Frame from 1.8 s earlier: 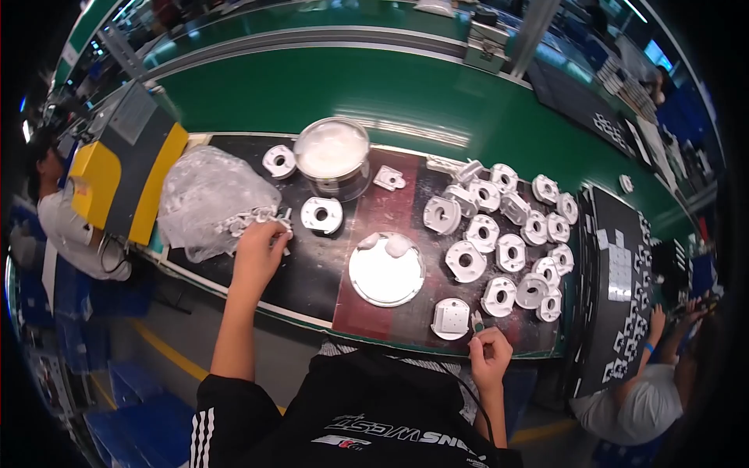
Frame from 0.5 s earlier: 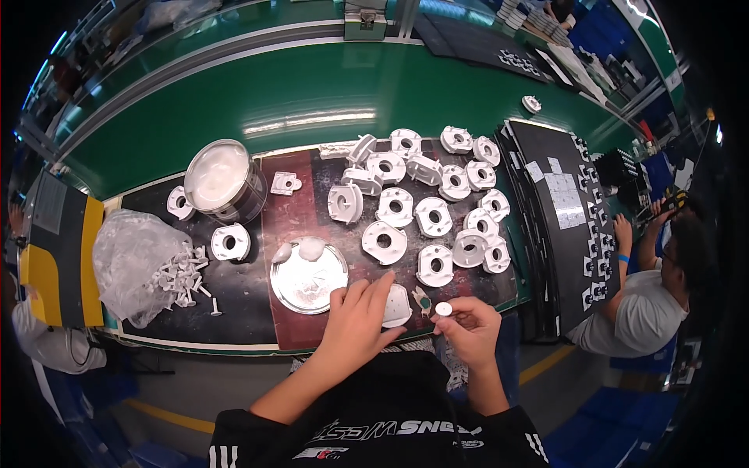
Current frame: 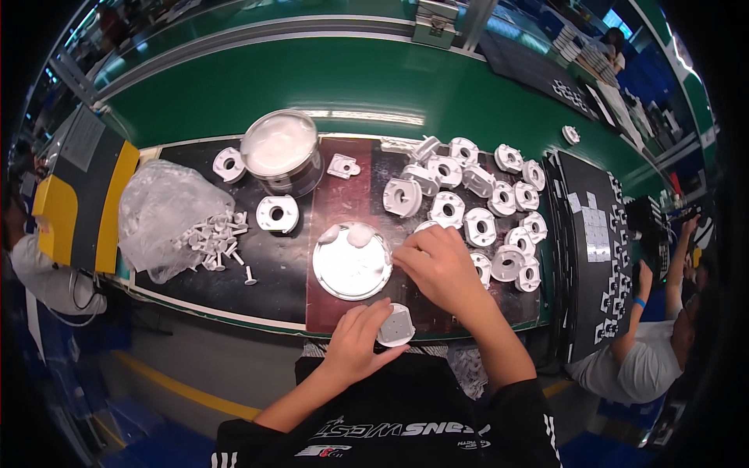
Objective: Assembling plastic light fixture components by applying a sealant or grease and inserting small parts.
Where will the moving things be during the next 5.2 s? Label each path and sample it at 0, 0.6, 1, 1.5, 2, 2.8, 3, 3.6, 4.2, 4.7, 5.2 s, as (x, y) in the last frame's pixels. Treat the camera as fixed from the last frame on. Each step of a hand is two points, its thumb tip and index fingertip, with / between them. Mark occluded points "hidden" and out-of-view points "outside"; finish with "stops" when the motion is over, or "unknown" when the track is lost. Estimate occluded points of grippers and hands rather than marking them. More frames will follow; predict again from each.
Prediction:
white plastic pin: (390, 253) (365, 240) (365, 239) (368, 237) (406, 260) (422, 329) (410, 326) (390, 274) (402, 274) (422, 311) (411, 302)
left hand: (400, 346)/(390, 307) (402, 348)/(389, 315) (401, 347)/(387, 315) (403, 344)/(389, 313) (409, 343)/(395, 315) (404, 337)/(404, 331) (395, 330)/(396, 326) (337, 302)/(334, 295) (349, 316)/(348, 309) (407, 338)/(384, 294) (408, 339)/(389, 296)
right hand: (404, 264)/(404, 257) (381, 245)/(380, 241) (382, 244)/(382, 240) (385, 242)/(383, 239) (410, 273)/(407, 264) (431, 327)/(421, 312) (416, 321)/(411, 307) (403, 277)/(407, 266) (415, 272)/(427, 267) (437, 305)/(450, 295) (422, 300)/(443, 288)

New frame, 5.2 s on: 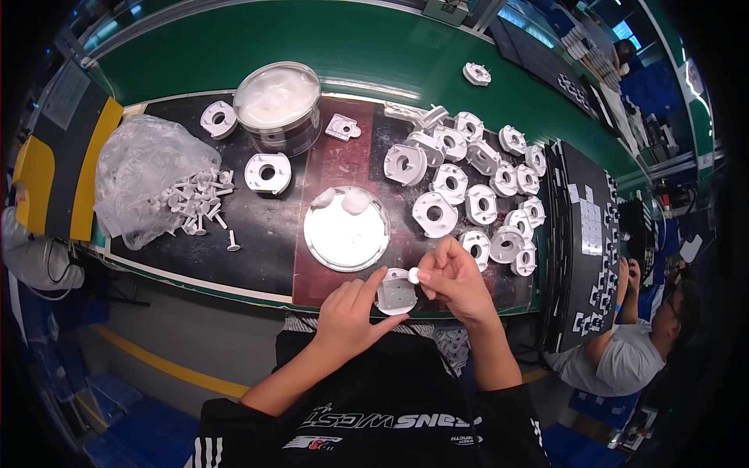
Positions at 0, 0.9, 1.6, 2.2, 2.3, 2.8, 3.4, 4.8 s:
white plastic housing with gray plate: (396, 292) (394, 294) (382, 297) (208, 63) (220, 65) (221, 62) (187, 39) (187, 39)
white plastic pin: (413, 276) (394, 276) (374, 276) (208, 52) (219, 56) (221, 56) (207, 27) hidden
round white plastic housing: (476, 74) (476, 74) (476, 74) (476, 74) (476, 74) (390, 50) (398, 265) (434, 273)
left hand: (401, 316)/(384, 269) (400, 315)/(383, 268) (380, 319)/(359, 267) (218, 82)/(203, 59) (226, 84)/(214, 62) (224, 77)/(202, 51) (354, 305)/(369, 274) (452, 347)/(463, 290)
right hand: (421, 275)/(443, 264) (402, 274)/(421, 265) (435, 280)/(437, 271) (434, 305)/(435, 301) (447, 291)/(450, 290) (400, 69)/(388, 35) (402, 253)/(365, 227) (477, 339)/(486, 316)

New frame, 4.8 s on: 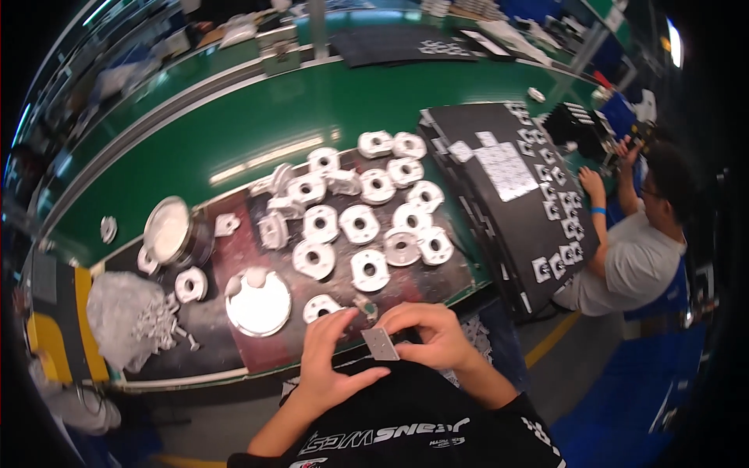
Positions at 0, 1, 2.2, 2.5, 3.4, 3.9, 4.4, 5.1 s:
round white plastic housing: (322, 311) (325, 318) (336, 330) (337, 329) (338, 330) (339, 348) (331, 327) (310, 330)
small gray square plate: (380, 344) (343, 312) (345, 328) (346, 329) (345, 330) (347, 345) (337, 326) (319, 328)
left hand: (381, 365)/(353, 315) (346, 338)/(304, 290) (352, 350)/(338, 327) (352, 349)/(335, 325) (354, 350)/(336, 324) (356, 361)/(336, 335) (343, 347)/(332, 326) (209, 353)/(203, 350)
right hand: (394, 351)/(387, 328) (348, 313)/(360, 290) (350, 329)/(360, 312) (348, 328)/(358, 312) (353, 335)/(343, 316) (353, 335)/(337, 320) (346, 329)/(336, 310) (332, 334)/(315, 314)

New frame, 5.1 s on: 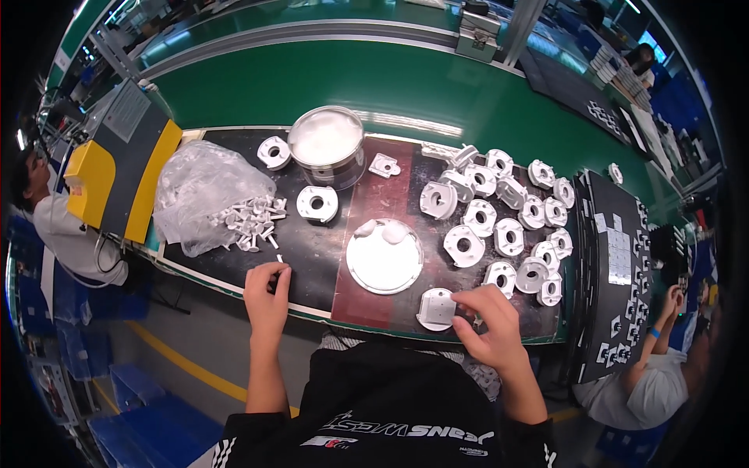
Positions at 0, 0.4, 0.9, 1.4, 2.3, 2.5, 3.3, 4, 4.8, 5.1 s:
white plastic pin: (280, 261) (392, 342) (404, 268) (406, 238) (407, 236) (407, 236) (454, 310) (448, 341) (453, 290) (453, 291)
left hand: (289, 276)/(286, 270) (381, 353)/(384, 347) (356, 294)/(353, 285) (341, 286)/(338, 278) (345, 287)/(341, 281) (346, 288)/(342, 282) (443, 330)/(443, 307) (435, 348)/(436, 335) (428, 338)/(431, 327) (424, 334)/(427, 326)
right hand: (455, 322)/(456, 298) (406, 345)/(395, 329) (420, 277)/(418, 269) (423, 242)/(420, 233) (422, 240)/(420, 232) (421, 240)/(420, 232) (451, 320)/(445, 322) (454, 340)/(455, 327) (456, 287)/(462, 274) (457, 289)/(461, 272)

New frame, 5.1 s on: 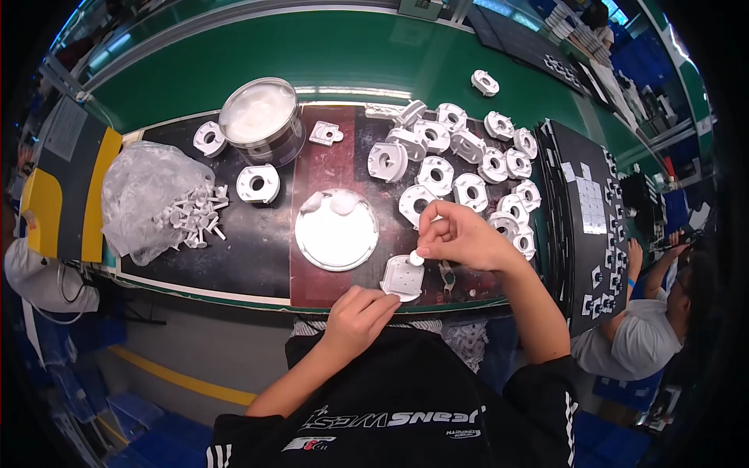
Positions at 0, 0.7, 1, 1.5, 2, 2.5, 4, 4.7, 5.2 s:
round white plastic housing: (403, 278) (403, 278) (403, 277) (399, 284) (216, 146) (206, 72) (120, 108) stops
small gray square plate: (404, 278) (404, 279) (403, 279) (400, 285) (216, 143) (206, 70) hidden hidden hidden
white plastic pin: (417, 257) (417, 260) (411, 262) (407, 271) (209, 118) (204, 58) hidden hidden hidden
round white plastic housing: (485, 82) (485, 82) (485, 82) (485, 82) (485, 82) (412, 46) (439, 326) (417, 270) (410, 267)
small gray square plate: hidden hidden hidden hidden hidden hidden (600, 307) (591, 305) (461, 311)
left hand: (394, 307)/(395, 298) (392, 306)/(393, 297) (393, 305)/(391, 297) (389, 310)/(385, 302) (215, 185)/(199, 180) (204, 87)/(197, 85) (415, 343)/(426, 288) (398, 299)/(404, 262) (448, 334)/(451, 285)
right hand: (420, 255)/(423, 236) (419, 257)/(423, 240) (415, 258)/(415, 252) (443, 280)/(435, 277) (432, 310)/(426, 305) (418, 85)/(430, 64) (449, 318)/(430, 283) (580, 306)/(594, 298) (451, 327)/(477, 284)

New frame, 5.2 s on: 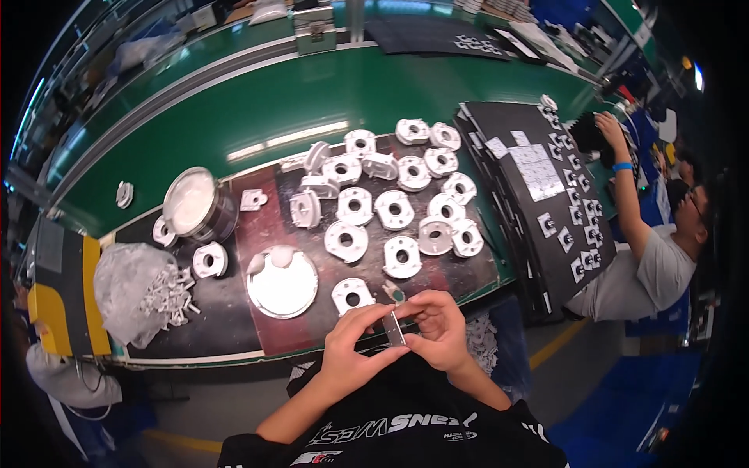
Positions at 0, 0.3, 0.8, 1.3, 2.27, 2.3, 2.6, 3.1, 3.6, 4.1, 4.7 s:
small gray square plate: (394, 329) (366, 323) (352, 298) (350, 299) (353, 301) stops
white plastic pin: hidden hidden hidden hidden hidden hidden hidden hidden (298, 316) (297, 252) (296, 250)
left hand: (403, 350)/(389, 304) (365, 339)/(357, 308) (354, 316)/(344, 285) (350, 319)/(340, 292) (353, 320)/(337, 293) (353, 319)/(339, 293) (304, 318)/(293, 310) (193, 309)/(190, 307) (295, 327)/(291, 321) (260, 322)/(252, 319) unknown
right hand: (402, 343)/(413, 297) (388, 329)/(388, 296) (368, 294)/(377, 273) (365, 298)/(375, 280) (366, 305)/(368, 292) (367, 304)/(370, 291) (380, 301)/(381, 293) (386, 297)/(387, 290) (310, 328)/(305, 313) (312, 251)/(305, 246) (314, 249)/(306, 247)

